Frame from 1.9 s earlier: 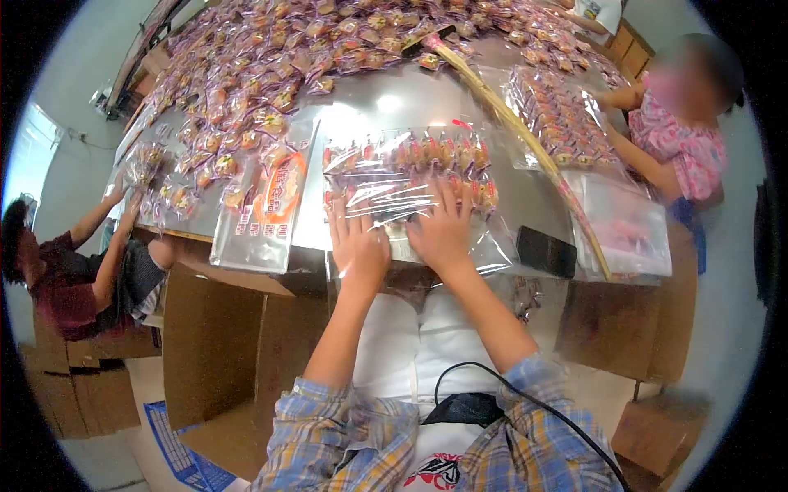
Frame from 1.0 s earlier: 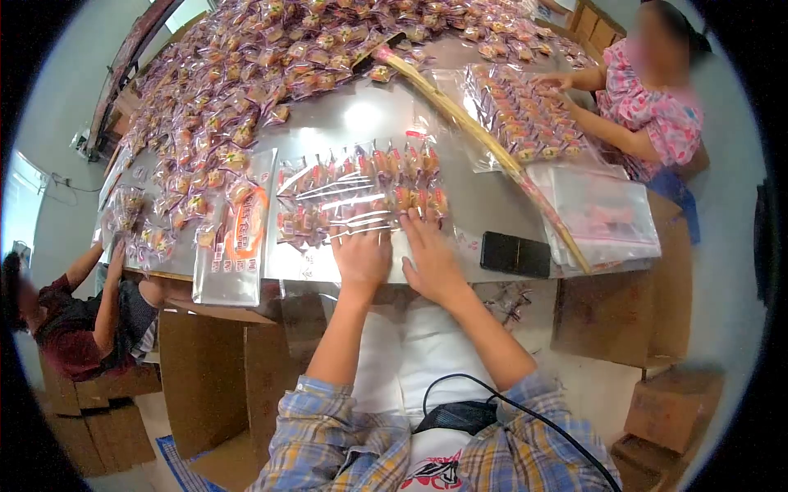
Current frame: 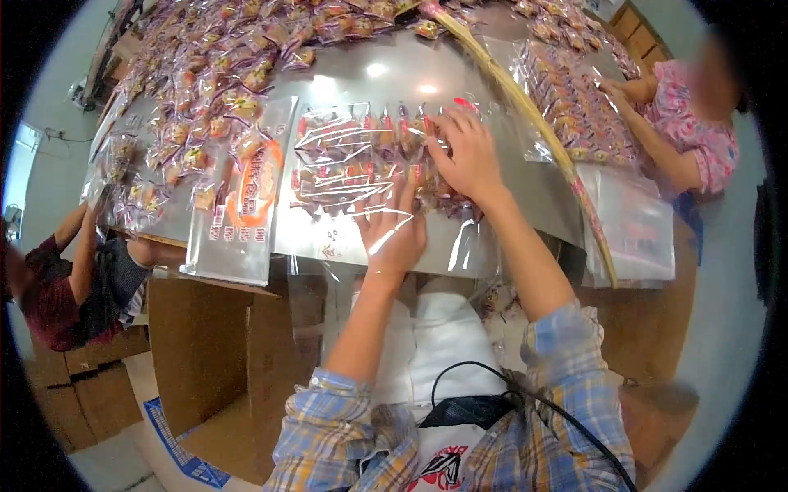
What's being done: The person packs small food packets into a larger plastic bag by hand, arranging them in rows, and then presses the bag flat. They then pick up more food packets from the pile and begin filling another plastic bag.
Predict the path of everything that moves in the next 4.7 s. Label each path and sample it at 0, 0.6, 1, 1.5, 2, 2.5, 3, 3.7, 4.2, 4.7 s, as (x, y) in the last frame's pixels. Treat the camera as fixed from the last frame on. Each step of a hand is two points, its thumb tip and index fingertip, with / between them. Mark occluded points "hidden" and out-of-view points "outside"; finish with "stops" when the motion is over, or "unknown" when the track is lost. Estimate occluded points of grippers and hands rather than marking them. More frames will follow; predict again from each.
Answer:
clear plastic bag with rows of food packets: (384, 178) (396, 178) (388, 176) (378, 172) (388, 170) (393, 176) (405, 190) (403, 186) (397, 188) (395, 188)
small purple-edged food packet: (427, 28) (427, 28) (427, 28) (417, 31) (432, 57) (477, 334) (463, 265) (416, 259) (427, 253) (417, 244)
left hand: (413, 215)/(411, 182) (412, 213)/(407, 181) (417, 214)/(413, 180) (416, 219)/(409, 184) (415, 218)/(408, 181) (420, 215)/(411, 178) (420, 220)/(411, 185) (400, 215)/(393, 186) (404, 214)/(398, 182) (401, 221)/(393, 196)
right hand: (433, 141)/(436, 120) (475, 105)/(464, 97) (415, 91)/(422, 56) (407, 52)/(417, 17) (428, 64)/(433, 41) (482, 318)/(464, 303) (446, 266)/(504, 225) (418, 253)/(406, 230) (411, 263)/(427, 229) (407, 245)/(419, 214)

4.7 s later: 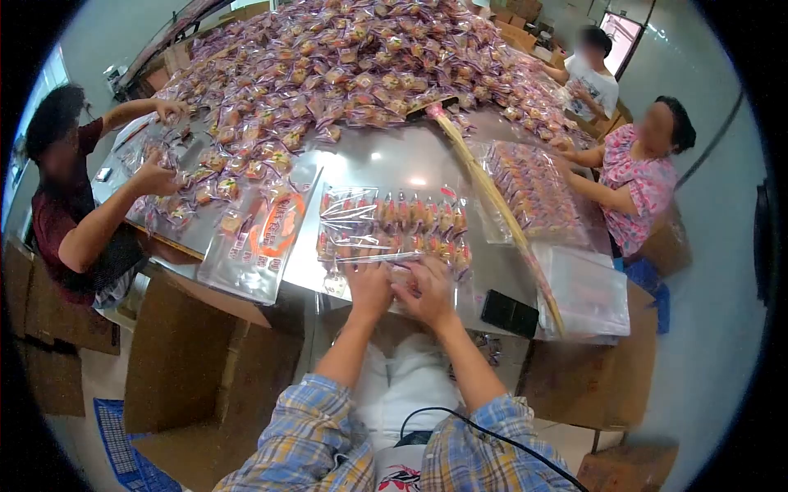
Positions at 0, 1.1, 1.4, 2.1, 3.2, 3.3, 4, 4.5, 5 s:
small purple-edged food packet: (405, 282) (408, 261) (412, 251) hidden hidden hidden hidden hidden hidden
left hand: (391, 272)/(389, 252) (390, 261)/(384, 249) (387, 257)/(379, 246) (388, 256)/(381, 238) (387, 250)/(386, 223) (383, 252)/(383, 225) (385, 253)/(382, 229) (383, 251)/(382, 219) (385, 261)/(393, 238)
right hand: (397, 284)/(409, 260) (408, 267)/(406, 256) (401, 261)/(404, 242) (401, 259)/(402, 235) (391, 253)/(394, 224) (396, 254)/(398, 224) (395, 251)/(397, 226) (404, 271)/(405, 234) (405, 264)/(408, 238)

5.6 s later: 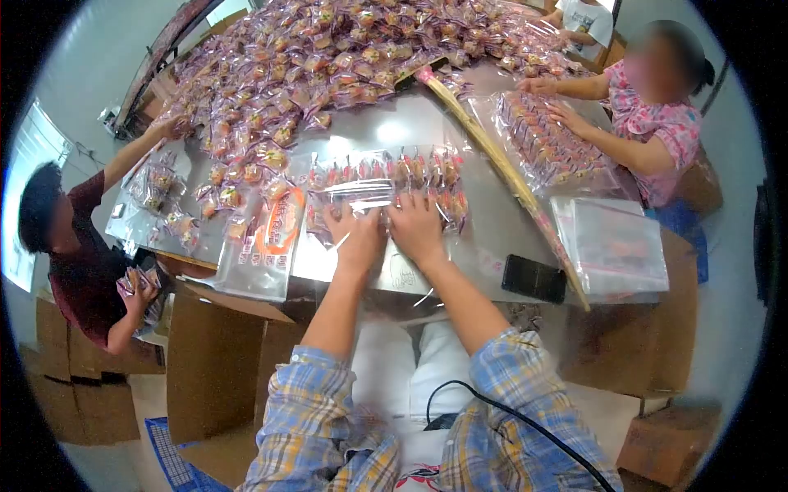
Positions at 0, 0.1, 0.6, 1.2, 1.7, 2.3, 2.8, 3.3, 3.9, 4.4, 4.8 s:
clear plastic bag with rows of food packets: (387, 205) (385, 206) (384, 205) (389, 204) (399, 213) (404, 215) (406, 219) (400, 219) (411, 209) (419, 208) (422, 207)
left hand: (379, 227)/(379, 201) (374, 223)/(375, 199) (387, 228)/(381, 199) (394, 230)/(393, 205) (458, 247)/(458, 213) (465, 231)/(466, 198) (404, 295)/(408, 269) (356, 277)/(341, 248) (365, 249)/(372, 230) (373, 228)/(373, 210) (378, 226)/(383, 200)
right hand: (395, 220)/(394, 209) (398, 218)/(395, 209) (391, 228)/(389, 195) (465, 250)/(483, 223) (481, 259)/(478, 252) (489, 269)/(489, 265) (427, 297)/(429, 264) (391, 271)/(382, 240) (398, 253)/(390, 223) (408, 246)/(388, 221) (411, 238)/(395, 215)

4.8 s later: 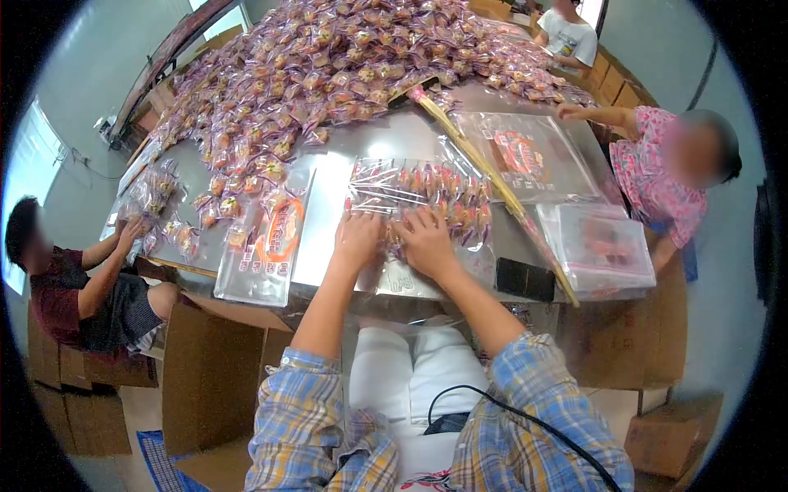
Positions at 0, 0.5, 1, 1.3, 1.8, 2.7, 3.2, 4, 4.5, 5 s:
left hand: (376, 234)/(381, 209) (384, 226)/(381, 205) (374, 244)/(381, 206) (376, 226)/(381, 203) (375, 217)/(379, 207) (383, 223)/(372, 198) (389, 223)/(387, 199) (400, 220)/(397, 200) (418, 223)/(412, 193) (414, 214)/(412, 193)
right hand: (408, 244)/(393, 222) (398, 234)/(396, 209) (376, 254)/(385, 215) (373, 247)/(383, 215) (387, 220)/(393, 210) (401, 220)/(400, 201) (416, 232)/(410, 199) (418, 222)/(415, 194) (430, 223)/(429, 199) (430, 216)/(431, 199)

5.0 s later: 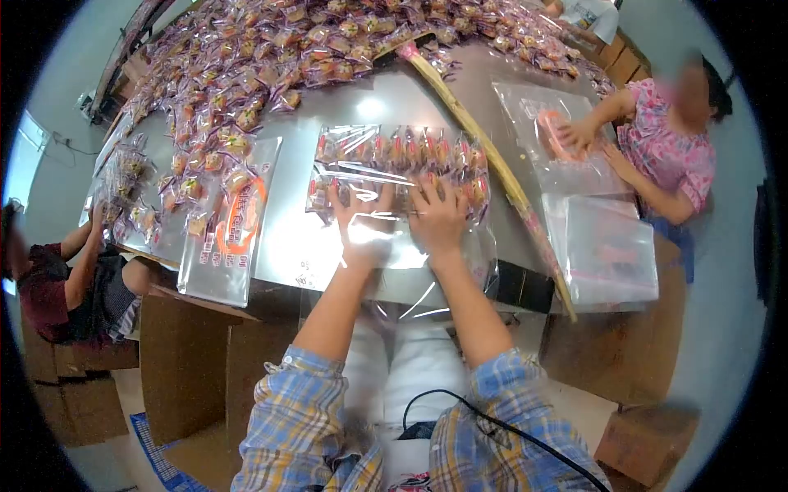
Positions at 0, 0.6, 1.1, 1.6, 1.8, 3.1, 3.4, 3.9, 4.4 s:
clear plastic bag with rows of food packets: (398, 187) (389, 221) (383, 214) (381, 213) (381, 213) (382, 203) stops
left hand: (392, 203)/(390, 178) (387, 253)/(381, 218) (394, 243)/(395, 214) (388, 231)/(391, 198) (386, 230)/(394, 201) (350, 237)/(340, 205) (350, 234)/(343, 203) (359, 235)/(347, 201) (361, 223)/(354, 197)
right hand: (412, 204)/(414, 184) (414, 316)/(412, 289) (417, 234)/(413, 205) (415, 237)/(415, 206) (416, 237)/(414, 214) (381, 236)/(380, 204) (374, 236)/(378, 207) (374, 226)/(383, 201) (399, 222)/(398, 196)

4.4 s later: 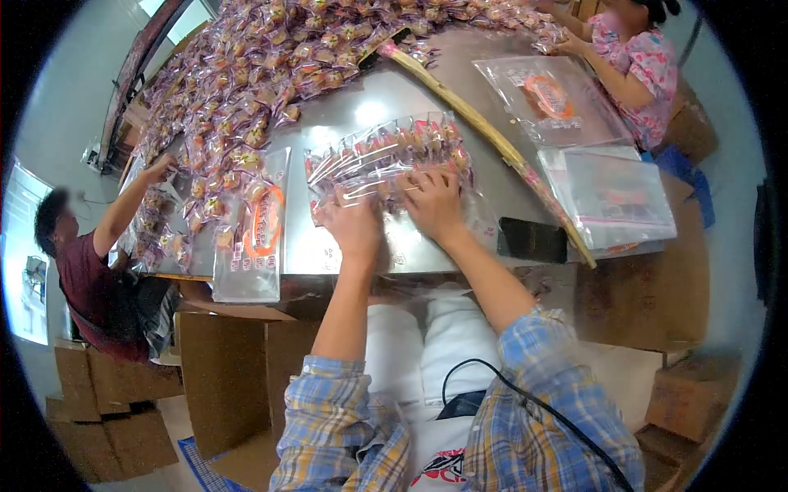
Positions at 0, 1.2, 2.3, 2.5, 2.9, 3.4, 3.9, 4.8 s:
left hand: (372, 204)/(361, 182) (394, 206)/(377, 171) (430, 179)/(429, 151) (444, 190)/(433, 154) (447, 181)/(435, 161) (431, 204)/(422, 169) (367, 211)/(356, 189) (356, 244)/(303, 213)
right hand: (405, 198)/(399, 173) (443, 196)/(430, 168) (442, 238)/(445, 216) (441, 241)/(446, 221) (440, 240)/(445, 222) (441, 240)/(450, 209) (403, 209)/(389, 177) (357, 222)/(350, 194)

